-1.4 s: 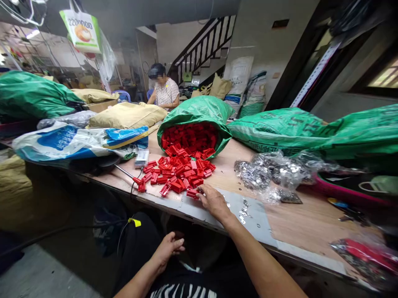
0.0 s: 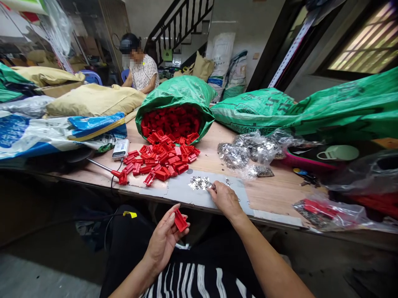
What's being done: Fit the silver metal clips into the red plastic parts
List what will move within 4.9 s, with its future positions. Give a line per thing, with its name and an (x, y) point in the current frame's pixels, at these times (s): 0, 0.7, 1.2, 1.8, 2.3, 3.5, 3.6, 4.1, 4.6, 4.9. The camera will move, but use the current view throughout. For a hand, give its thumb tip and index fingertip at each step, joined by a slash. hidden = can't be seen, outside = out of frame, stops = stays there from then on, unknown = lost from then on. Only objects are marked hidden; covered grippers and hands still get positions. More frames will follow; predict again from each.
red plastic part: (180, 220) (181, 220) (181, 209) (180, 204) (184, 207) (182, 208) (183, 209) (188, 214) stops
small yellow-handled screwdriver: (214, 189) (214, 187) (217, 186) (207, 198) (200, 206) (196, 213) (197, 212) (205, 214) (217, 205) (223, 200)
silver metal clip: hidden hidden (212, 185) (194, 201) (190, 209) hidden hidden hidden hidden hidden
left hand: (175, 213)/(178, 205) (175, 213)/(179, 204) (177, 203)/(178, 195) (181, 204)/(179, 192) (188, 211)/(185, 197) (183, 206)/(182, 195) (183, 207)/(182, 195) (190, 216)/(188, 203) (190, 215)/(185, 203) (195, 212)/(194, 204)
right hand: (211, 189)/(212, 190) (213, 188)/(212, 189) (215, 186)/(213, 187) (196, 201)/(196, 201) (189, 208)/(194, 210) (192, 215)/(188, 214) (192, 216)/(189, 212) (197, 214)/(200, 216) (229, 199)/(229, 199) (221, 200)/(219, 201)

